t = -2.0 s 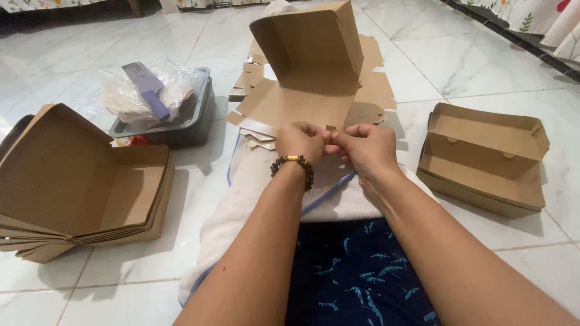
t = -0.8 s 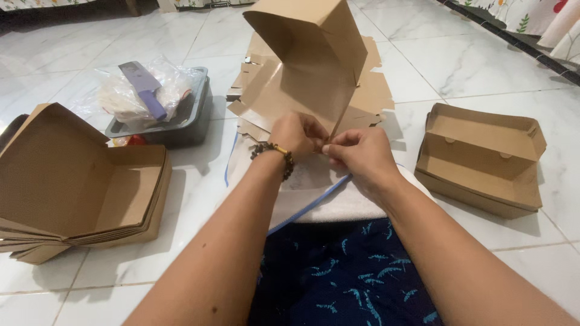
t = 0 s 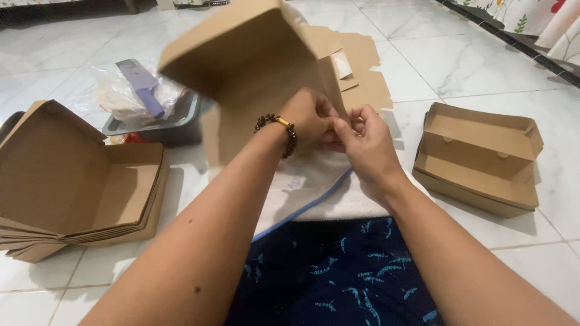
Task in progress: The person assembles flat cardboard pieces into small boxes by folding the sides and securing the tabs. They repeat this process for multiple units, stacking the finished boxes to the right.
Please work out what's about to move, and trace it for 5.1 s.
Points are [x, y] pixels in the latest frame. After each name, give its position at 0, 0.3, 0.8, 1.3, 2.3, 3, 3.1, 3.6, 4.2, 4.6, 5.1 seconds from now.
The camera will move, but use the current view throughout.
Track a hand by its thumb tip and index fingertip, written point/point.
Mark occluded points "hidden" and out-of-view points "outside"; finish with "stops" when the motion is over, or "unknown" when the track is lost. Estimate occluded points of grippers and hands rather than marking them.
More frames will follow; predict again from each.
brown cardboard clamshell box: [254, 91] [256, 97] [251, 97] [253, 105] [294, 96] [281, 109] [273, 108] [280, 101] [275, 104] [273, 93] [255, 91]
left hand: [338, 125]/[332, 125] [342, 121]/[339, 125] [338, 119]/[338, 124] [337, 102]/[335, 116] [295, 162]/[292, 153] [327, 148]/[332, 132] [325, 126]/[324, 117] [326, 160]/[326, 143] [347, 103]/[342, 113] [342, 94]/[327, 98] [315, 90]/[321, 87]
right hand: [336, 119]/[337, 119] [341, 117]/[341, 115] [340, 117]/[338, 114] [339, 118]/[328, 124] [355, 117]/[343, 122] [351, 113]/[323, 120] [345, 112]/[310, 126] [345, 126]/[329, 127] [337, 121]/[331, 106] [339, 121]/[342, 93] [337, 103]/[339, 111]

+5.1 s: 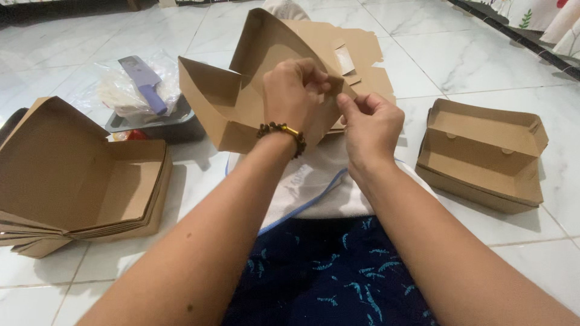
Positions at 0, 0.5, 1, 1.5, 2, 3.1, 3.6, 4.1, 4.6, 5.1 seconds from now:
brown cardboard clamshell box: [256, 86] [253, 84] [246, 83] [259, 82] [270, 81] [278, 98] [315, 76] [308, 96] [294, 79] [309, 107]
left hand: [317, 85]/[323, 81] [330, 83]/[326, 84] [330, 87]/[325, 88] [333, 88]/[330, 83] [344, 97]/[341, 97] [351, 102]/[351, 96] [372, 98]/[377, 93] [341, 132]/[330, 135] [333, 138]/[321, 140] [332, 165]/[329, 162]
right hand: [339, 98]/[341, 106] [337, 86]/[336, 92] [337, 90]/[339, 89] [341, 97]/[349, 97] [344, 103]/[355, 103] [338, 117]/[326, 112] [348, 114]/[337, 103] [368, 109]/[342, 112] [329, 128]/[320, 137] [368, 112]/[348, 112]

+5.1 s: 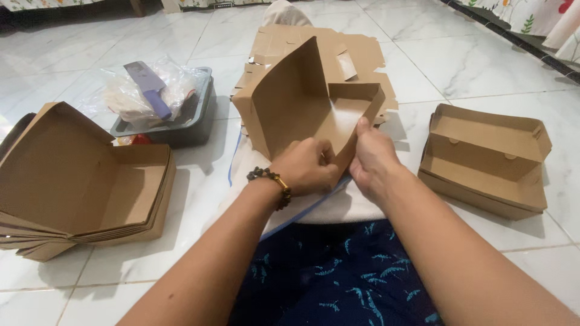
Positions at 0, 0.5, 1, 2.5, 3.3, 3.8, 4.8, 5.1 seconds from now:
brown cardboard clamshell box: [308, 113] [310, 118] [292, 123] [238, 123] [319, 157] [320, 154] [464, 123] [473, 138]
left hand: [331, 171]/[328, 168] [285, 77]/[245, 35] [245, 88]/[242, 106] [178, 133]/[209, 108] [252, 137]/[267, 138] [254, 135]/[269, 134] [383, 115]/[386, 129] [410, 127]/[400, 149]
right hand: [366, 118]/[347, 118] [350, 126]/[357, 120] [344, 135]/[351, 108] [269, 130]/[272, 140] [317, 118]/[320, 124] [287, 106]/[296, 116] [462, 168]/[431, 155] [470, 185]/[448, 175]

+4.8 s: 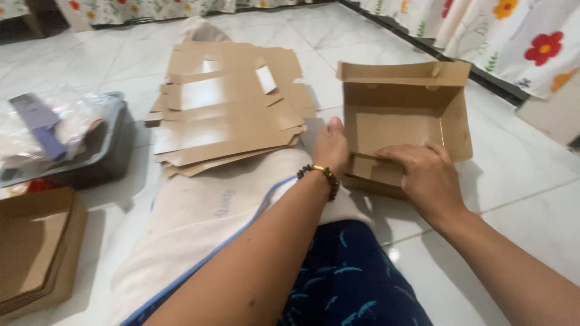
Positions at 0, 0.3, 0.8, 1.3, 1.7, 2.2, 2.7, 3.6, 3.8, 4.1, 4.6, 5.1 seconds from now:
brown cardboard clamshell box: [403, 122] [416, 134] [431, 113] [427, 138] [429, 147] [423, 150] stops
die-cut brown cardboard box blank: [225, 109] [225, 109] [225, 109] [225, 109] [225, 109] [225, 109] [256, 100] [242, 102] [230, 107] [227, 106] [223, 114] [221, 114]
left hand: [335, 117]/[341, 130] [362, 127]/[356, 148] [359, 120]/[365, 144] [367, 120]/[368, 141] [370, 127]/[365, 151] [307, 122]/[305, 110] [262, 147]/[257, 144] [292, 77]/[273, 101] [321, 100]/[291, 104] [301, 119]/[285, 120] [266, 115]/[267, 116] [274, 124]/[269, 130]
right hand: [407, 163]/[379, 153] [418, 178]/[398, 170] [429, 171]/[403, 159] [410, 183]/[401, 172] [405, 190]/[397, 185] [335, 131]/[335, 120] [321, 134]/[330, 122] [303, 128]/[305, 131] [283, 149]/[277, 141] [275, 162]/[270, 149] [277, 154]/[270, 143] [279, 138]/[275, 144]

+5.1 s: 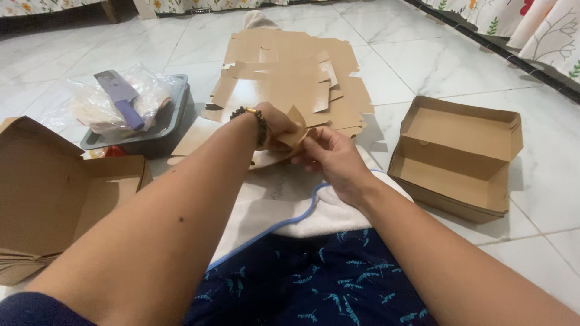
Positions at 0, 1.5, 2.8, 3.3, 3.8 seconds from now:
die-cut brown cardboard box blank: [254, 113] [269, 75] [260, 81] [258, 85] [266, 69]
left hand: [300, 124]/[294, 129] [304, 130]/[297, 130] [308, 124]/[305, 135] [302, 126]/[296, 138] [286, 119]/[283, 100]
right hand: [307, 137]/[302, 143] [307, 132]/[312, 131] [328, 120]/[316, 145] [320, 126]/[311, 154] [320, 120]/[314, 154]

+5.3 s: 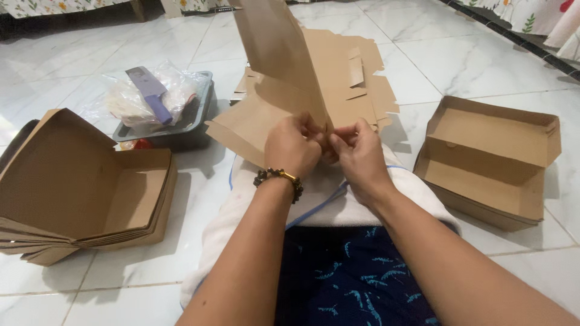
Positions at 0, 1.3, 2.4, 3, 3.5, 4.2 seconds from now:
die-cut brown cardboard box blank: [276, 91] [287, 106] [319, 109] [266, 90] [294, 74] [273, 125]
left hand: [315, 137]/[315, 132] [304, 139]/[307, 139] [281, 174]/[277, 149] [311, 115]/[309, 109] [324, 113]/[328, 110] [337, 123]/[332, 116]
right hand: [329, 133]/[333, 134] [308, 144]/[310, 153] [304, 161]/[307, 152] [286, 162]/[294, 151] [323, 128]/[322, 116] [316, 154]/[335, 113]

